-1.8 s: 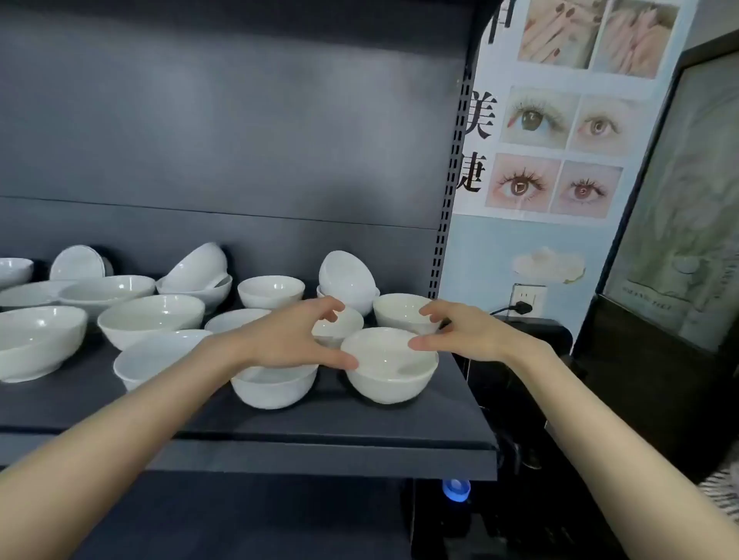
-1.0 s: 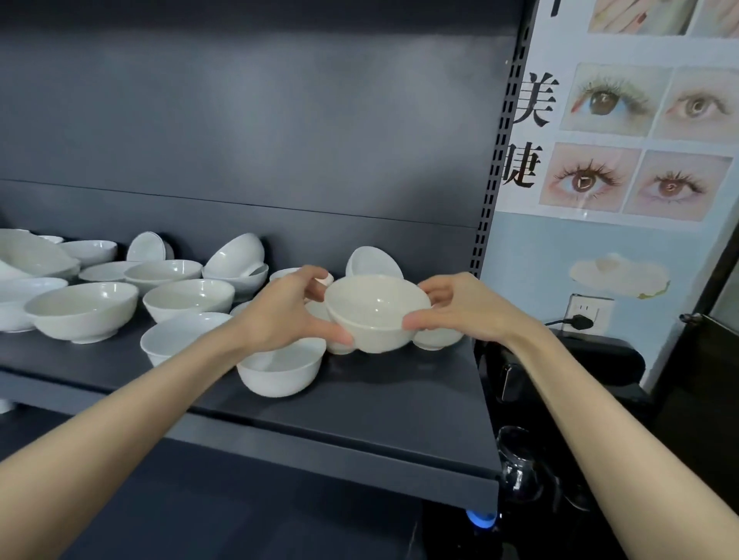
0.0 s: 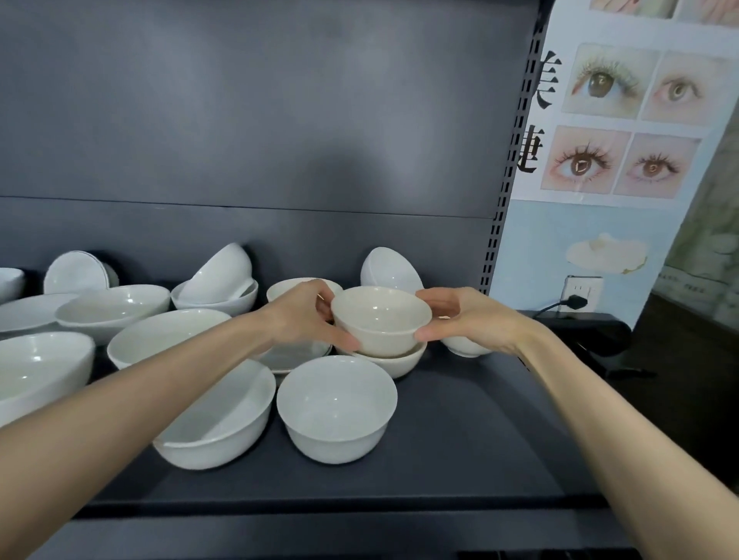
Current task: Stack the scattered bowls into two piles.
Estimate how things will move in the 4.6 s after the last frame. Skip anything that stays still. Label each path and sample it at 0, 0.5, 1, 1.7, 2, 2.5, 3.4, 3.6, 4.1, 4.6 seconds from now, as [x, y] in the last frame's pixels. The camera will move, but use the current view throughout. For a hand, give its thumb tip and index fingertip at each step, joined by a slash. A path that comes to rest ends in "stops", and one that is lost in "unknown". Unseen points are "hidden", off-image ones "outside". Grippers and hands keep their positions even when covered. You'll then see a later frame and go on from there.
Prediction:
cream ceramic bowl: [381, 319] [379, 325] [383, 317] [456, 266] [481, 271] [483, 289] [481, 296] [480, 296] [475, 299] [469, 305]
cream ceramic bowl: [389, 360] [389, 360] [385, 353] [458, 301] [484, 304] [488, 319] [486, 322] [484, 323] [478, 327] [471, 333]
left hand: [357, 348]/[345, 312] [358, 355]/[340, 323] [358, 347]/[347, 316] [436, 295]/[420, 262] [466, 297]/[445, 274] [478, 314]/[440, 294] [472, 336]/[432, 316] [465, 337]/[440, 330] [459, 339]/[427, 332] [451, 348]/[421, 335]
right hand: [419, 340]/[407, 308] [420, 346]/[402, 328] [416, 339]/[407, 308] [495, 283]/[489, 256] [517, 286]/[507, 263] [516, 304]/[500, 281] [504, 316]/[493, 282] [502, 316]/[493, 283] [500, 322]/[491, 288] [496, 330]/[486, 294]

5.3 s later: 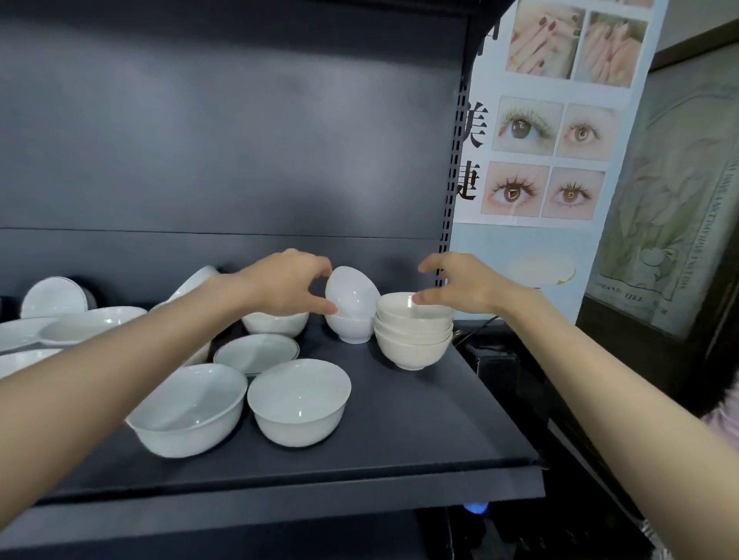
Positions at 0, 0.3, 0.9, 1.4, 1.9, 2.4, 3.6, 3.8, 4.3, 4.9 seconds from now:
white flared-rim bowl: [299, 401] [299, 401] [299, 401] [296, 402] [264, 352] [197, 379] [189, 383] [188, 383] [75, 349] outside
white flared-rim bowl: [188, 410] [188, 410] [188, 410] [195, 406] [188, 409] [198, 427] [179, 434] [178, 434] [71, 406] outside
left hand: [337, 305]/[329, 272] [287, 339]/[280, 294] [166, 460]/[155, 363] [165, 457]/[150, 393] [143, 464]/[165, 388] [162, 453]/[170, 387] [160, 456]/[170, 394] [156, 458]/[166, 395] [38, 437]/[39, 380] outside
right hand: [412, 294]/[417, 264] [377, 325]/[379, 287] [280, 431]/[309, 352] [261, 432]/[308, 354] [211, 382]/[295, 309] [159, 400]/[218, 335] [142, 428]/[201, 369] [164, 420]/[197, 374] [54, 385]/[126, 305] outside

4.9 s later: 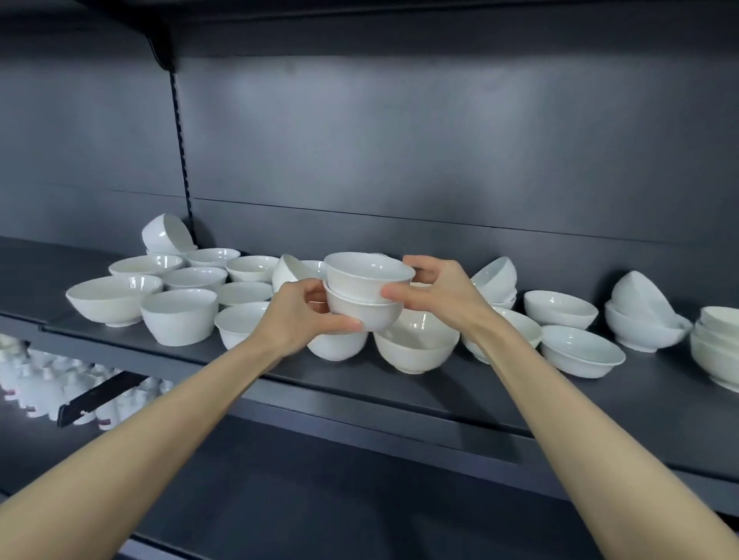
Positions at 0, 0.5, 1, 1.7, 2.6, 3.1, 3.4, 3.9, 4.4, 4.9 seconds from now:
white flared-rim bowl: [367, 276] [330, 285] [334, 298] [331, 292] stops
white flared-rim bowl: [364, 312] [327, 316] [331, 328] [329, 324] stops
white flared-rim bowl: [240, 324] [240, 324] [240, 324] [240, 324] [240, 324] [240, 324] [240, 324] [254, 327] [241, 271] [329, 261]
left hand: [366, 329]/[347, 294] [320, 322]/[308, 307] [327, 327]/[309, 312] [320, 318]/[303, 316] [263, 315]/[255, 285] [211, 356]/[209, 316] [225, 357]/[226, 315] [229, 348]/[235, 318] [216, 296]/[204, 256] [306, 278]/[301, 250]
right hand: [386, 295]/[400, 268] [338, 301]/[355, 282] [343, 308]/[358, 298] [342, 311]/[351, 297] [325, 293]/[338, 270] [266, 308]/[275, 291] [242, 333]/[265, 310] [246, 335]/[264, 328] [243, 283]/[248, 270] [344, 265]/[354, 253]

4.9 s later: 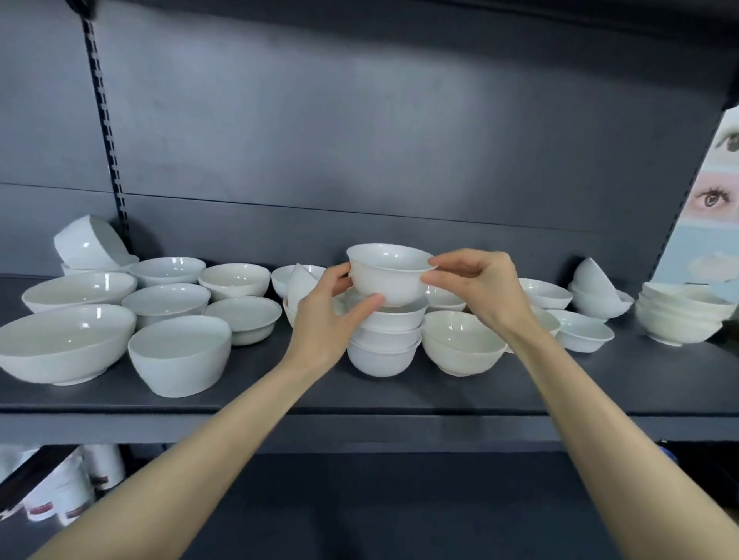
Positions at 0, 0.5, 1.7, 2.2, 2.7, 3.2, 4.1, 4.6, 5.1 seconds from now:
white flared-rim bowl: [393, 312] [393, 312] [388, 315] [383, 304] [457, 267] [647, 296] [733, 332] [728, 332] [726, 328]
white flared-rim bowl: [387, 338] [387, 338] [385, 337] [381, 327] [451, 291] [639, 320] [724, 351] [718, 351] [719, 348]
white flared-rim bowl: [382, 360] [382, 360] [380, 361] [375, 352] [439, 318] [620, 344] [710, 372] stops
white flared-rim bowl: [390, 272] [393, 287] [389, 290] [385, 278] [462, 240] [651, 271] [736, 311] stops
left hand: [382, 295]/[363, 262] [393, 310]/[358, 280] [402, 356]/[362, 317] [395, 349]/[357, 312] [466, 314]/[422, 265] [665, 343]/[612, 299] outside/[690, 332] outside/[682, 330] [682, 328]/[655, 306]
right hand: [424, 277]/[428, 263] [421, 295]/[424, 283] [397, 322]/[409, 279] [399, 310]/[409, 264] [474, 274]/[489, 231] [672, 304]/[675, 259] outside outside outside

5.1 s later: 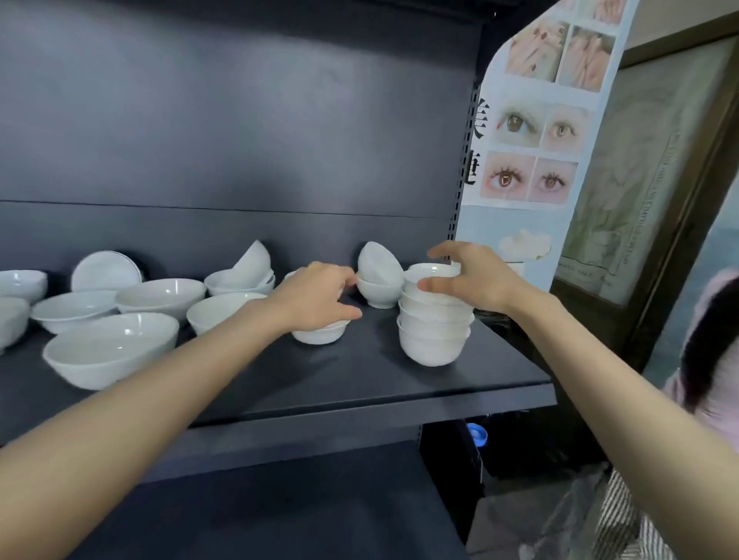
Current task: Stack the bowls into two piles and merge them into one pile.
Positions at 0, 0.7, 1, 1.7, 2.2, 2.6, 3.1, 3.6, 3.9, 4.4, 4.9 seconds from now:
cream footed bowl: [112, 349] [112, 349] [122, 347] [139, 347] [131, 364] [124, 367] [122, 366] [65, 333] outside outside outside
cream footed bowl: [219, 312] [219, 312] [221, 320] [220, 293] [109, 319] [109, 326] [116, 325] [55, 289] outside outside outside
left hand: [361, 309]/[351, 287] [92, 326]/[96, 285] [61, 368]/[60, 334] [83, 375]/[83, 328] [74, 378]/[75, 326] [74, 377]/[73, 326] [72, 380]/[76, 327] [6, 346]/outside outside outside outside
right hand: [419, 280]/[427, 249] [198, 307]/[223, 278] [197, 332]/[227, 306] [214, 302]/[222, 294] [113, 330]/[107, 328] [110, 347]/[114, 322] [96, 349]/[129, 307] [48, 313]/[79, 277] outside/[7, 241] outside outside

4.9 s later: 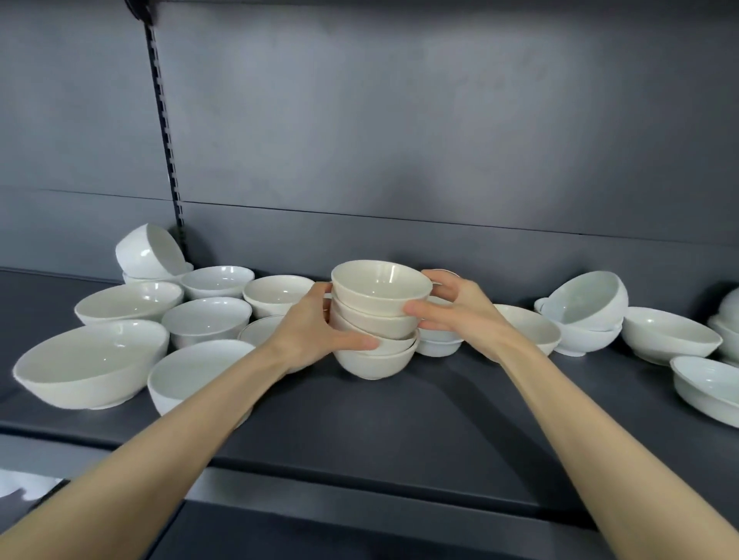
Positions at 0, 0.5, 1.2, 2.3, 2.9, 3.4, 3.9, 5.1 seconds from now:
wide cream footed bowl: [91, 364] [91, 364] [91, 364] [91, 364] [91, 364] [91, 364] [91, 364] [85, 289]
left hand: [379, 345]/[348, 291] [374, 343]/[345, 300] [373, 346]/[363, 308] [374, 351]/[349, 305] [372, 351]/[339, 321] [293, 304]/[275, 266] [53, 351]/[63, 297] [44, 324]/[40, 274]
right hand: [403, 306]/[406, 280] [399, 312]/[406, 276] [400, 322]/[408, 275] [400, 322]/[410, 279] [395, 319]/[407, 288] [370, 294]/[375, 255] [170, 326]/[199, 289] [93, 304]/[142, 241]

